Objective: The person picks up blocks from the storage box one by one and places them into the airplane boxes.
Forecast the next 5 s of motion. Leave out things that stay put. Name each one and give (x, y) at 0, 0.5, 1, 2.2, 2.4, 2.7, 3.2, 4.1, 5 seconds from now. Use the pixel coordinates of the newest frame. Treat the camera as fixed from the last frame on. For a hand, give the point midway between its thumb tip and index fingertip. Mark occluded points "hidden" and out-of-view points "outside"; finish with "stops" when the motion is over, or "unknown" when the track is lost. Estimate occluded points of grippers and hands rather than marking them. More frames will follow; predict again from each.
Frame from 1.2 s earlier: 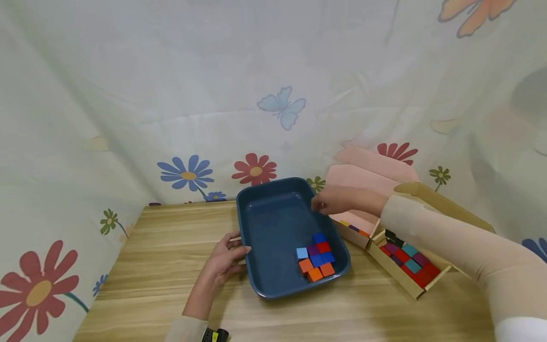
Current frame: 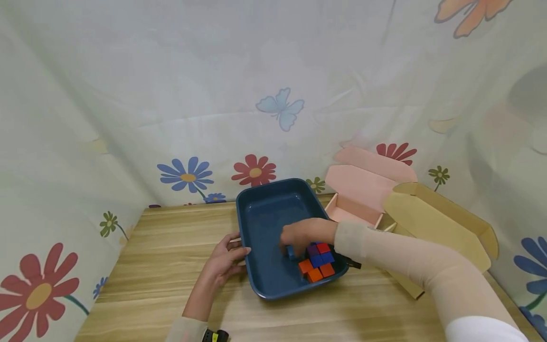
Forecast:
light blue block: (291, 251) (292, 233) (315, 208) (335, 208) (334, 212) (333, 216) hidden hidden (335, 219)
right hand: (285, 254) (285, 236) (306, 211) (328, 211) (327, 216) stops

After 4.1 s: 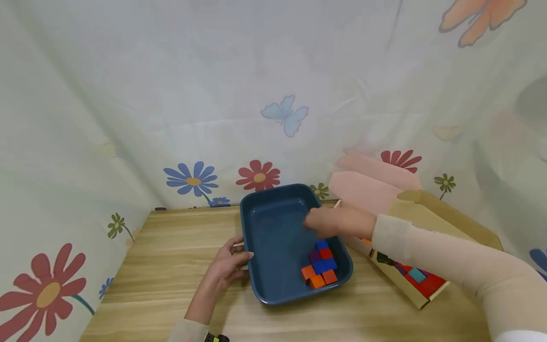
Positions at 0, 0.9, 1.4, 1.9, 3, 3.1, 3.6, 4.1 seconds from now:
orange block: (308, 272) (307, 274) (307, 235) hidden (371, 233) (371, 233) (372, 235) (368, 239)

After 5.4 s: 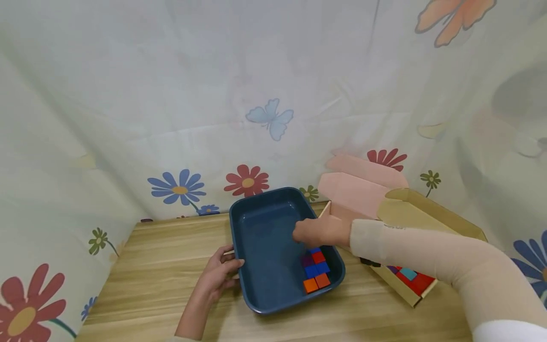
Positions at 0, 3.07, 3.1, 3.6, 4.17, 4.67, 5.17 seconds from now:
dark blue block: (314, 250) (345, 225) (345, 225) (348, 231) stops

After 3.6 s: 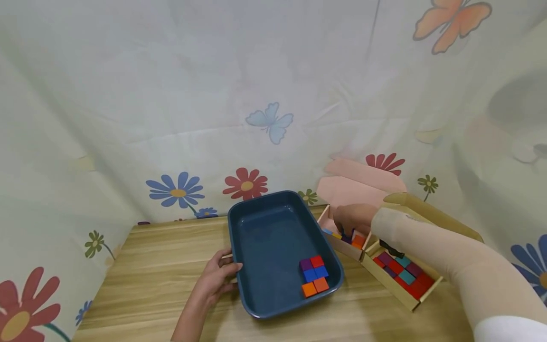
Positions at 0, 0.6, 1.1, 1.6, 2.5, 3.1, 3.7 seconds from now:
purple block: (305, 264) (305, 264) (305, 264) (305, 264) (306, 266) (306, 268) (305, 245)

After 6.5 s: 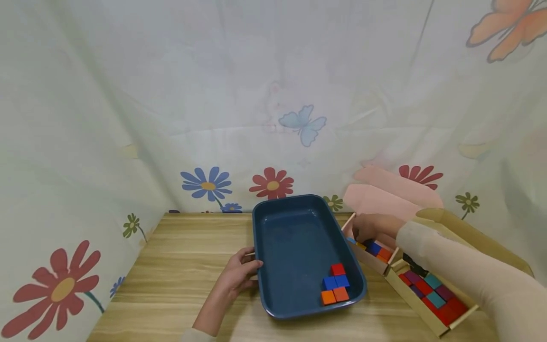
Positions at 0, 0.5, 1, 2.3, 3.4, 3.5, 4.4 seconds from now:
dark blue block: (330, 282) (330, 282) (330, 282) hidden (336, 235) (344, 227) hidden
right hand: (351, 240) (348, 237) (320, 245) (318, 285) (328, 239) (344, 226) unknown

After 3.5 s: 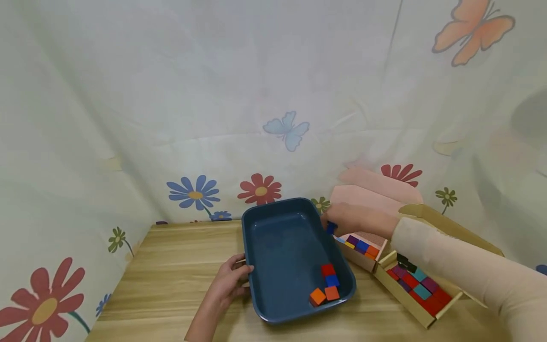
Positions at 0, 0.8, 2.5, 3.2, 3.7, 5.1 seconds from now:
dark blue block: (331, 228) hidden (343, 236) stops
orange block: (317, 296) (317, 296) (317, 296) (317, 296) (316, 299) (317, 270)

